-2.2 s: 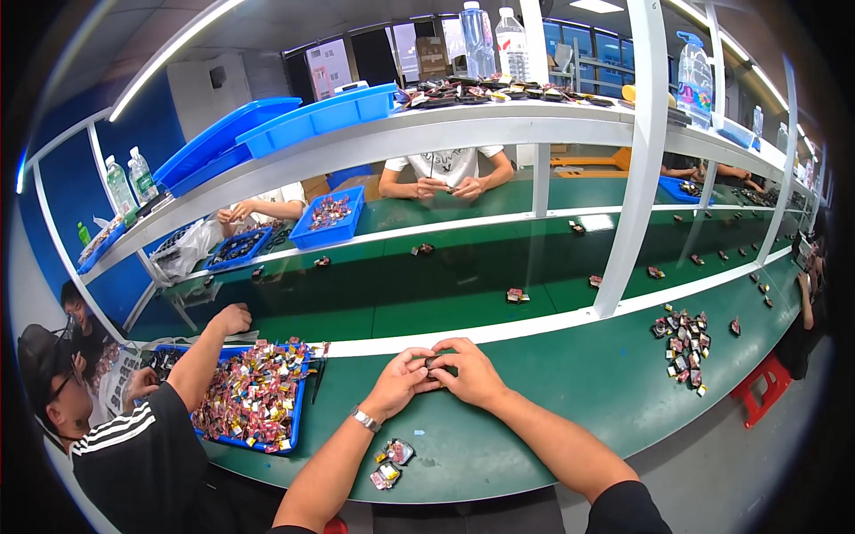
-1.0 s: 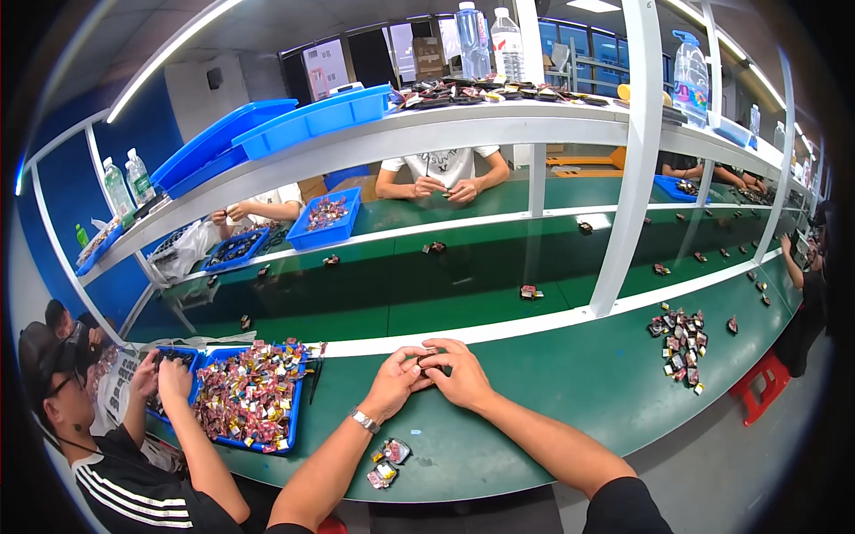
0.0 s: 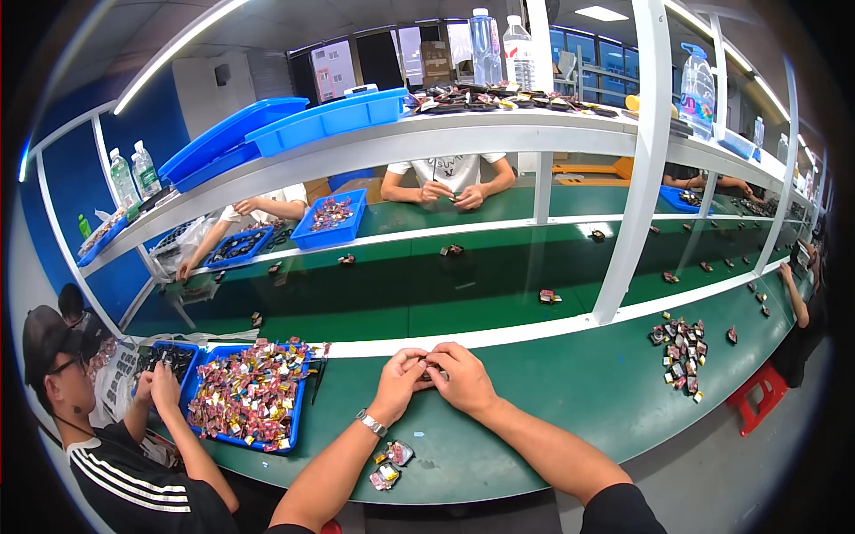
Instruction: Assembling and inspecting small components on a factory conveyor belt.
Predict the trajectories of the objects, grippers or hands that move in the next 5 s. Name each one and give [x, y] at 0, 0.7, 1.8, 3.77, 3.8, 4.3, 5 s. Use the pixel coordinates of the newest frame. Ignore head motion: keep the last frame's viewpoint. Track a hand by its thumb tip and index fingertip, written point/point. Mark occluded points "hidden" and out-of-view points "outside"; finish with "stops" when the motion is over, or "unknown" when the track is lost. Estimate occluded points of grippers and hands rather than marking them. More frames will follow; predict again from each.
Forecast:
small black module with red circuit board: [430, 370] [453, 338] [555, 296] stops
small black module with red circuit board: [399, 454] [399, 454] [447, 391] [437, 380] [437, 381] [434, 376] [434, 374]
left hand: [424, 363]/[428, 355] [416, 358]/[415, 341] [439, 370]/[452, 366] [431, 376]/[436, 364] stops
right hand: [432, 367]/[431, 358] [461, 326]/[460, 321] [450, 376]/[445, 370] [438, 381]/[434, 374] [437, 381]/[433, 373] [438, 379]/[432, 369] [438, 373]/[435, 364]

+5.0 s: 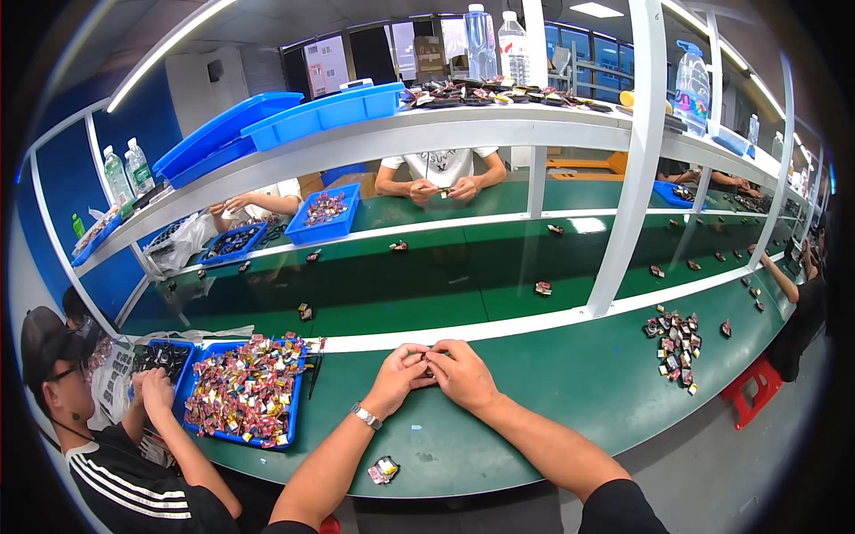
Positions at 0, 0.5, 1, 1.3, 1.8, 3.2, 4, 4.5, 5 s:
small black module with red circuit board: [429, 367] [438, 368] [475, 301] [545, 289] stops
small black module with red circuit board: [383, 470] [383, 470] [383, 470] [383, 470] [422, 387] [437, 367] [434, 370] stops
left hand: [424, 362]/[427, 351] [427, 363]/[429, 354] [415, 349]/[416, 336] [416, 351]/[420, 344] [424, 354]/[436, 355] [431, 363]/[440, 352] [430, 366]/[436, 355] [427, 365]/[435, 354] [424, 365]/[430, 352]
right hand: [433, 366]/[430, 357] [433, 359]/[435, 351] [485, 291]/[487, 290] [430, 405]/[429, 387] [430, 400]/[415, 370] [449, 367]/[444, 365] [442, 372]/[442, 368] [439, 372]/[434, 365] [436, 371]/[430, 362]

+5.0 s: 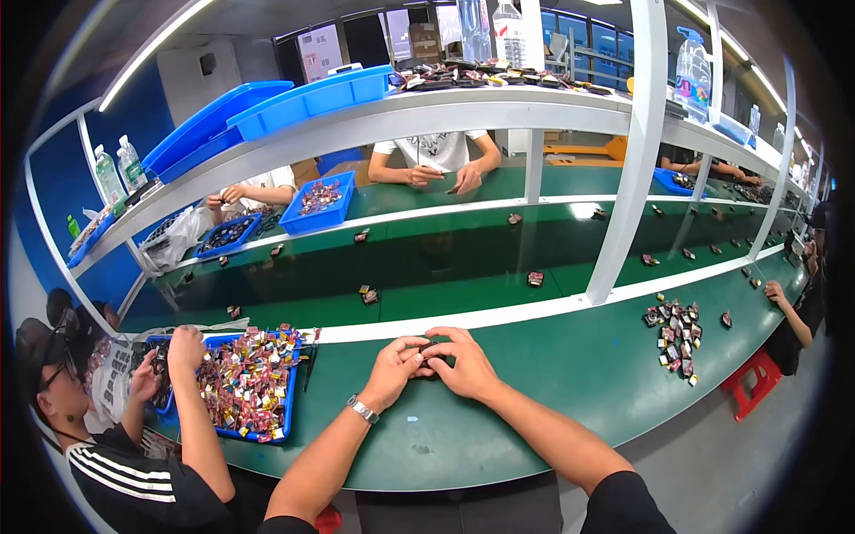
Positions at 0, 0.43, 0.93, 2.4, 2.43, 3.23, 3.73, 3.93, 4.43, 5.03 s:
small black module with red circuit board: [425, 359] [429, 357] [429, 362] [498, 287] stops
small black module with red circuit board: [369, 294] [369, 294] [369, 294] [404, 292] [398, 295] [429, 366] [429, 369] [429, 368] [429, 362] [427, 359]
left hand: [420, 356]/[426, 343] [421, 353]/[428, 341] [423, 351]/[429, 343] [394, 331]/[394, 324] [389, 330]/[390, 324] [425, 360]/[433, 342] [427, 362]/[434, 346] [428, 358]/[434, 349] [420, 354]/[426, 345] [419, 354]/[423, 343]
right hand: [433, 362]/[427, 353] [433, 356]/[431, 346] [434, 352]/[435, 345] [410, 302]/[424, 282] [414, 306]/[426, 284] [443, 365]/[439, 359] [437, 362]/[438, 359] [438, 367]/[437, 363] [433, 363]/[433, 356] [426, 363]/[424, 355]

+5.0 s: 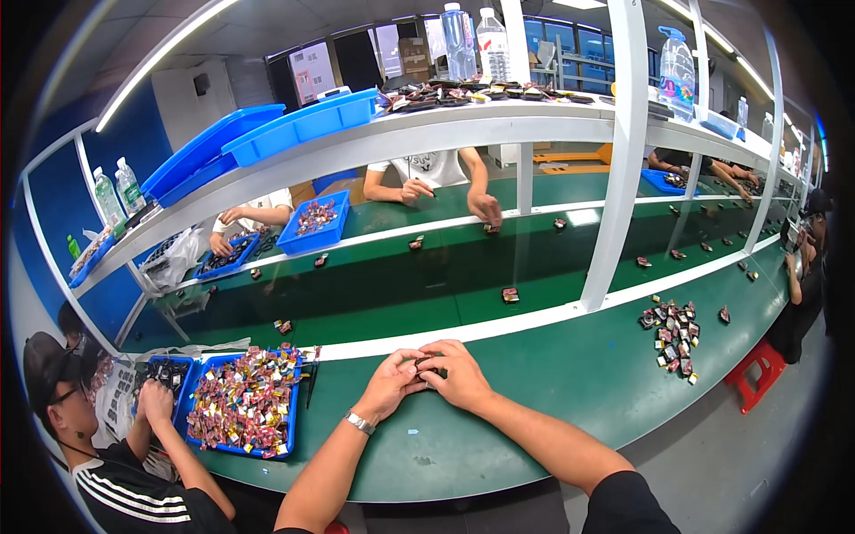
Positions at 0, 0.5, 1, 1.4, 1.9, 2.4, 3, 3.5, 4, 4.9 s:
small black module with red circuit board: [423, 371] [417, 368] [419, 370] [418, 369] [419, 368] [422, 365] [443, 330] [484, 299] stops
small black module with red circuit board: [283, 326] [283, 326] [283, 326] [283, 326] [283, 326] [283, 326] [283, 326] [283, 326] [378, 317] [421, 366]
left hand: [417, 367]/[421, 356] [414, 363]/[415, 354] [413, 363]/[414, 352] [413, 364]/[415, 351] [415, 365]/[419, 352] [416, 362]/[419, 354] [410, 358]/[408, 345] [423, 367]/[422, 363] [401, 355]/[408, 352] [417, 367]/[420, 352]
right hand: [424, 376]/[422, 368] [422, 376]/[415, 366] [427, 366]/[421, 357] [425, 371]/[420, 361] [427, 371]/[424, 363] [424, 366]/[422, 357] [442, 321]/[443, 316] [335, 326]/[353, 301] [397, 327]/[390, 300] [431, 370]/[427, 363]

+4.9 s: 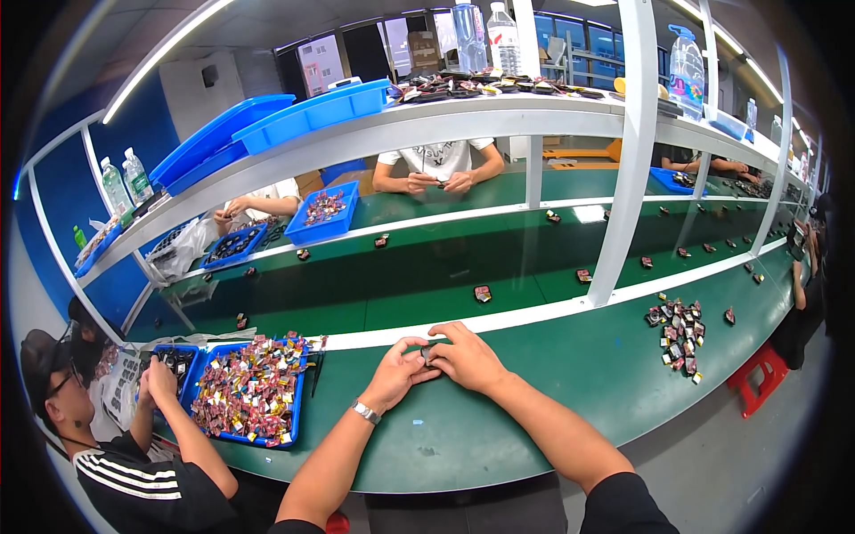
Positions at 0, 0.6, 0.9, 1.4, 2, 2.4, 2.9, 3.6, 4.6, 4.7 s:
small black module with red circuit board: [427, 356] [431, 358] [427, 360] [424, 361] [423, 358] [421, 355] [423, 356] [420, 352] [482, 282] [482, 282]
right hand: [438, 362]/[433, 355] [435, 367]/[434, 361] [433, 363]/[432, 357] [432, 364]/[427, 357] [432, 361]/[426, 355] [433, 359]/[425, 350] [434, 360]/[431, 351] [427, 365]/[422, 348] [712, 312]/[725, 307] [725, 315]/[740, 307]

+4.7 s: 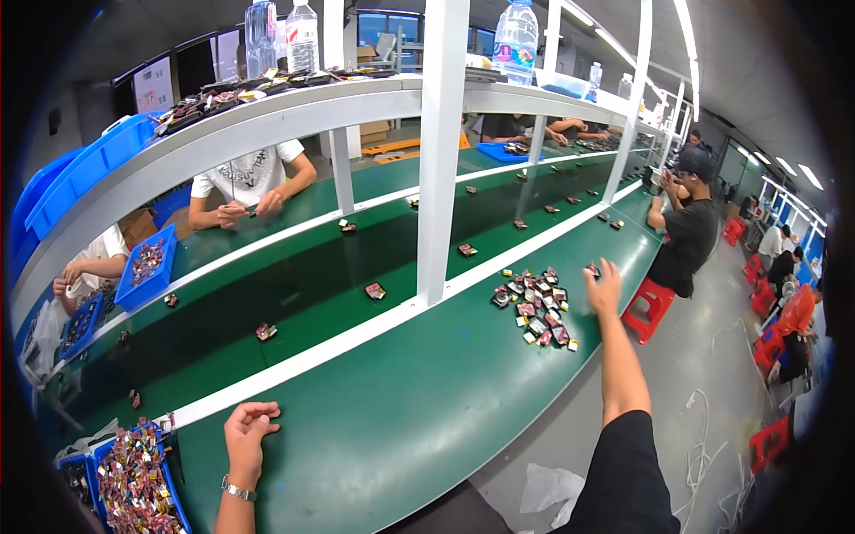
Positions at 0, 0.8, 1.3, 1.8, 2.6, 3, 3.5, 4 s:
small black module with red circuit board: hidden hidden [470, 324] [337, 381] [267, 417] [271, 415] [271, 414] [268, 408]
left hand: [264, 416]/[268, 408] [265, 419]/[269, 415] [274, 415]/[278, 410] [273, 412]/[276, 402] [264, 416]/[259, 391] [259, 411]/[253, 399] [267, 416]/[267, 398] [266, 414]/[262, 394]
right hand: [586, 272]/[601, 260] [519, 301]/[521, 276] [469, 338]/[472, 319] [339, 391]/[339, 378] [279, 398]/[271, 374] [288, 434]/[267, 398] [278, 415]/[273, 405] [282, 409]/[273, 401]

